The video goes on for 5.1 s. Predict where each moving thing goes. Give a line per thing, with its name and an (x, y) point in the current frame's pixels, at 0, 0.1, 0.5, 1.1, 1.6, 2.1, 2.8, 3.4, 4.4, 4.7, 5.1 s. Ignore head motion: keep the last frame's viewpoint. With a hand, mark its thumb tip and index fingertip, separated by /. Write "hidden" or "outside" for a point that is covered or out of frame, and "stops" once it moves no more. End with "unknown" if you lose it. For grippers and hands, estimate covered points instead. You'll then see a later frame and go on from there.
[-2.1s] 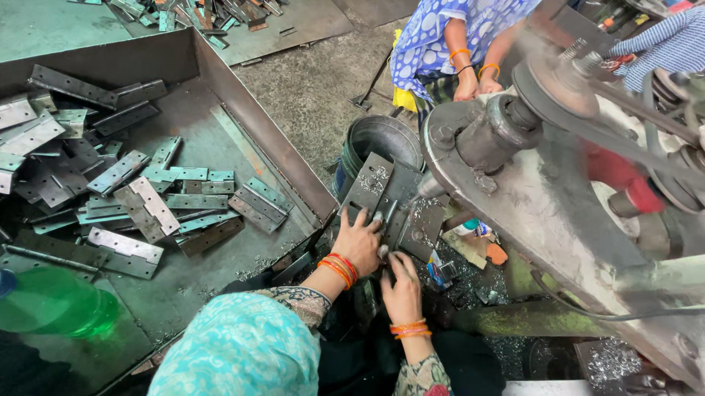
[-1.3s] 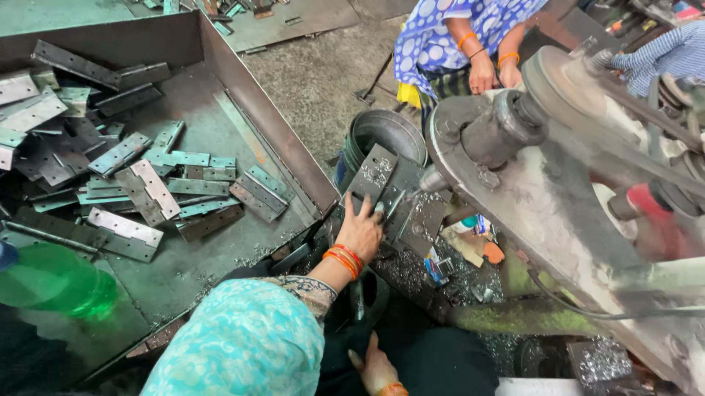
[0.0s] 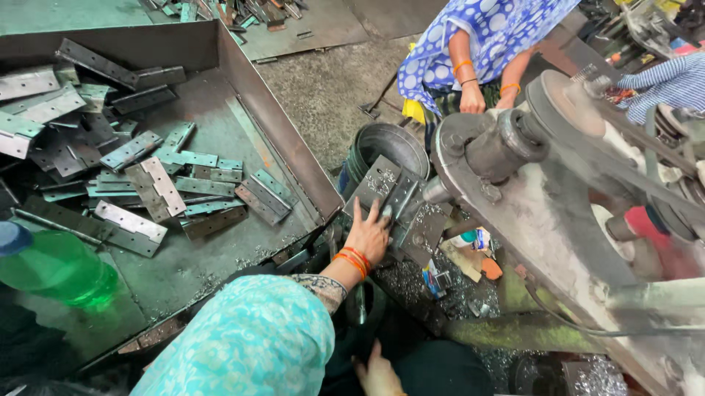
dark steel hinge: (262, 200) (262, 200) (262, 200) (255, 198) (261, 199) (364, 201) (396, 218) (388, 210) (396, 212) (392, 206) (390, 200)
bent metal lever handle: (361, 309) (365, 302) (355, 314) (363, 300) (363, 302) (369, 300) (364, 301) (352, 299) (344, 314) (352, 301) hidden
left hand: (388, 233)/(383, 225) (389, 231)/(384, 222) (394, 228)/(389, 218) (270, 205)/(248, 206) (264, 211)/(241, 208) (365, 240)/(358, 219) (383, 255)/(386, 240) (375, 238)/(376, 231) (373, 234)/(371, 228) (374, 231)/(373, 225) (378, 231)/(376, 227)
right hand: (355, 351)/(378, 332) (360, 353)/(383, 333) (344, 362)/(367, 344) (367, 347)/(386, 328) (365, 346)/(387, 328) (363, 343)/(383, 326) (359, 349)/(380, 332) (346, 349)/(367, 332) (323, 356)/(349, 340) (344, 353)/(366, 335) (324, 360)/(350, 341)

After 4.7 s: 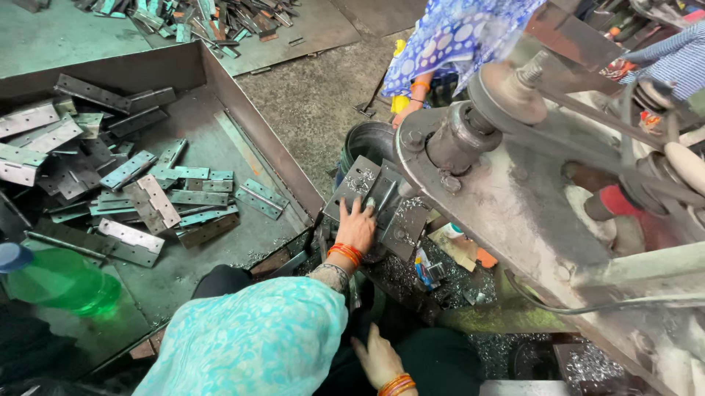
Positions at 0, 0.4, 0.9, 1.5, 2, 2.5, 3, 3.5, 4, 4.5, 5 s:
dark steel hinge: (383, 199) (381, 194) (384, 196) (387, 189) (389, 187) (373, 225) (378, 235) (395, 249) (377, 217) (377, 216) (378, 211)
left hand: (370, 225)/(370, 220) (374, 225)/(373, 221) (372, 222)/(370, 215) (374, 215)/(373, 210) (376, 215)/(373, 211) (356, 256)/(354, 248) (370, 255)/(367, 245) (370, 241)/(369, 230) (364, 254)/(362, 238) (363, 244)/(361, 234) (361, 237)/(361, 230)
right hand: (351, 345)/(373, 328) (333, 352)/(360, 334) (345, 350)/(369, 334) (348, 349)/(373, 333) (336, 352)/(362, 337) (355, 331)/(377, 323) (367, 324)/(377, 320) (413, 260)/(417, 257) (374, 263)/(374, 235) (343, 351)/(369, 315) (351, 349)/(374, 312)

